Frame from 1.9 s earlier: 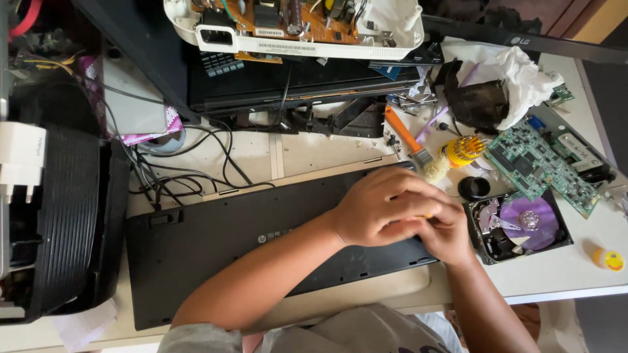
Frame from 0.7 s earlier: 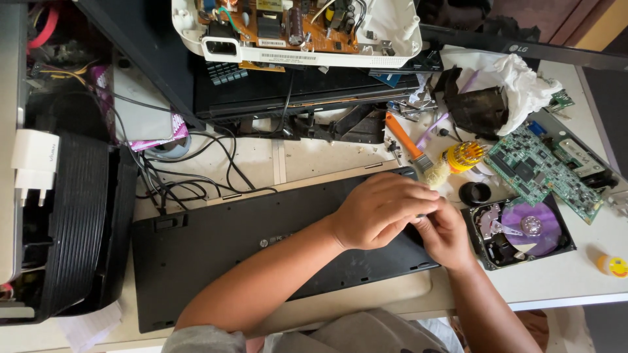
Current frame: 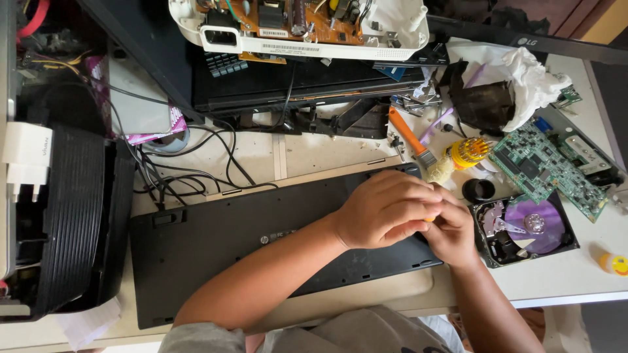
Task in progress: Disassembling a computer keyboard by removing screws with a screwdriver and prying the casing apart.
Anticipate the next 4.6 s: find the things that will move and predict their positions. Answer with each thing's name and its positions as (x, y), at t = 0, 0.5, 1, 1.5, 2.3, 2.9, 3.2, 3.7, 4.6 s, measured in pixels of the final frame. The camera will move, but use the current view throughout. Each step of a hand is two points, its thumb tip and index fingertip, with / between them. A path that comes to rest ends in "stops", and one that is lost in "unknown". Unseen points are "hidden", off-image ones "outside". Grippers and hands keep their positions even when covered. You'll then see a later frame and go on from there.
orange and black screwdriver: (429, 219) (428, 211) (426, 204) (425, 197) (426, 201) (426, 197) (428, 197) (434, 222) (450, 207)
left hand: (428, 228)/(441, 210) (426, 230)/(454, 209) (422, 237)/(452, 205) (423, 236)/(451, 203) (424, 238)/(452, 208) (424, 232)/(449, 204) (423, 225)/(450, 205) (427, 222)/(452, 204) (380, 255)/(377, 199)
right hand: (413, 220)/(417, 210) (414, 219)/(418, 205) (419, 214)/(421, 208) (416, 212)/(418, 201) (409, 217)/(413, 204) (422, 213)/(423, 194) (419, 212)/(417, 207) (414, 214)/(421, 205) (425, 213)/(432, 198)

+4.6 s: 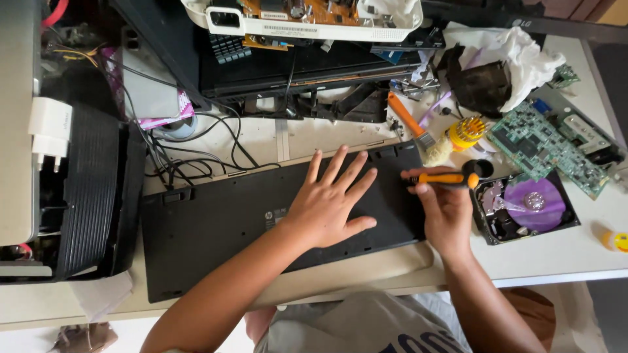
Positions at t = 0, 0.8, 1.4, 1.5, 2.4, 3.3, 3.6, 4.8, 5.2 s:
orange and black screwdriver: (444, 178) (388, 176) (342, 192) (340, 200) (325, 210) (330, 198) (328, 201) (323, 192) (356, 188)
left hand: (376, 225)/(373, 173) (323, 179)/(336, 147) (323, 176)/(335, 143) (327, 174)/(338, 144) (334, 171)/(334, 137) (328, 209)/(334, 196) (322, 213)/(340, 198) (320, 209)/(328, 181) (307, 159)/(336, 158)
right hand: (419, 185)/(427, 171) (375, 191)/(374, 181) (327, 206)/(330, 194) (324, 211)/(324, 197) (324, 209)/(314, 198) (333, 211)/(321, 195) (329, 209)/(322, 200) (316, 211)/(315, 197) (334, 202)/(330, 193)

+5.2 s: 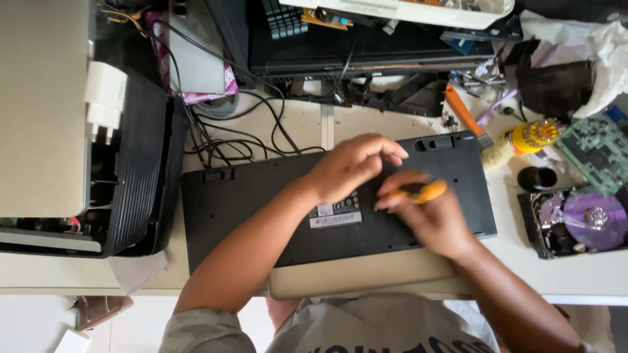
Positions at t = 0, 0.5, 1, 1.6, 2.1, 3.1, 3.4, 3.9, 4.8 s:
black HP keyboard: (336, 204) (336, 204) (336, 204) (336, 204) (336, 204) (336, 204) (336, 204) (336, 204) (323, 212)
orange and black screwdriver: (414, 194) (445, 208) (464, 214) (448, 213) (462, 213) (409, 261) (417, 274) (398, 265) (528, 202)
left hand: (379, 163)/(401, 161) (359, 223)/(384, 205) (397, 237)/(397, 229) (405, 214)/(408, 203) (403, 186)/(426, 160) (421, 281)/(411, 264) (441, 287)/(442, 269) (427, 280)/(424, 262) (228, 240)/(202, 210)
right hand: (388, 206)/(383, 196) (414, 213)/(417, 203) (449, 225)/(447, 202) (415, 221)/(429, 203) (450, 221)/(445, 214) (408, 260)/(398, 252) (402, 261)/(391, 248) (394, 275)/(395, 260) (487, 211)/(490, 201)

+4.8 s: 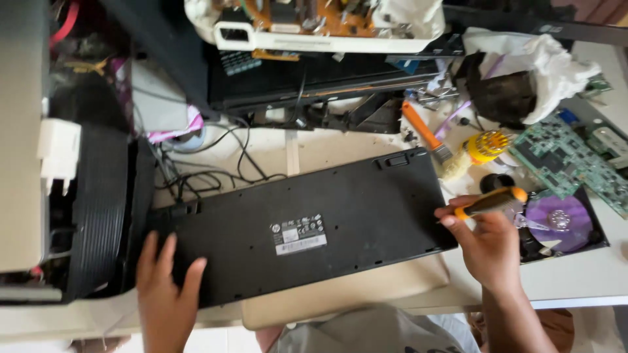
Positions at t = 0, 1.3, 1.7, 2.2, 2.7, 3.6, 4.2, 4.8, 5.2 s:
black HP keyboard: (297, 227) (365, 231) (372, 229) (382, 229) stops
orange and black screwdriver: (484, 204) (501, 126) (471, 117) (350, 130) (327, 169) (340, 174) (339, 175) (345, 189) (345, 181)
left hand: (198, 264)/(172, 237) (253, 241)/(241, 216) (244, 218)/(229, 187) (265, 177)/(269, 179) (264, 176)/(265, 184) (268, 176)/(266, 184) stops
right hand: (447, 215)/(450, 206) (488, 144)/(489, 145) (452, 150)/(448, 154) (344, 151)/(330, 147) (312, 183)/(314, 177) (321, 181)/(321, 171) (325, 181)/(320, 170) (324, 189)/(325, 188) (320, 186)/(324, 183)

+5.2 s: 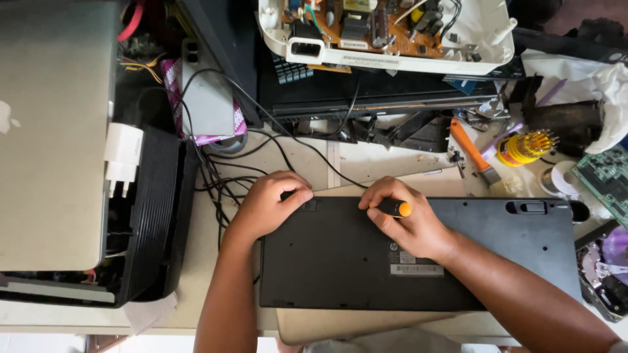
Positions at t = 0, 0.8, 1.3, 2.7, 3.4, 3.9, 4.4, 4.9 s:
orange and black screwdriver: (394, 208) (379, 209) (379, 207) (382, 179) (295, 214) (270, 255) (276, 254) (281, 252)
left hand: (312, 193)/(308, 198) (312, 191)/(313, 192) (312, 190)/(316, 185) (305, 180)/(309, 190) (256, 162)/(288, 172) (268, 172)/(288, 172) (280, 200)/(293, 194) (279, 204)/(284, 191)
right hand: (367, 211)/(372, 208) (362, 213)/(360, 202) (363, 212)/(359, 198) (365, 195)/(360, 182) (284, 234)/(281, 196) (269, 269)/(256, 267) (272, 268)/(259, 271) (282, 262)/(278, 247)

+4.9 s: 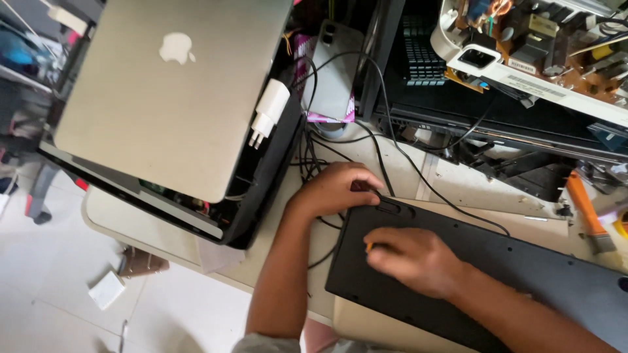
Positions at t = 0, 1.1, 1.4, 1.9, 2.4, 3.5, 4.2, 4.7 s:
orange and black screwdriver: (372, 248) (390, 202) (387, 207) (454, 208) (462, 305) (467, 339) (459, 338) outside
left hand: (377, 201)/(383, 190) (369, 201)/(379, 193) (381, 204)/(384, 197) (414, 242)/(416, 214) (409, 205)/(420, 220) (412, 205)/(423, 215) (414, 208)/(405, 234) (413, 205)/(412, 231)
right hand: (373, 258)/(369, 243) (380, 204)/(384, 202) (381, 213)/(383, 206) (427, 228)/(488, 173) (442, 327)/(475, 276) outside/(480, 341) (439, 338)/(462, 333) (567, 318)/outside

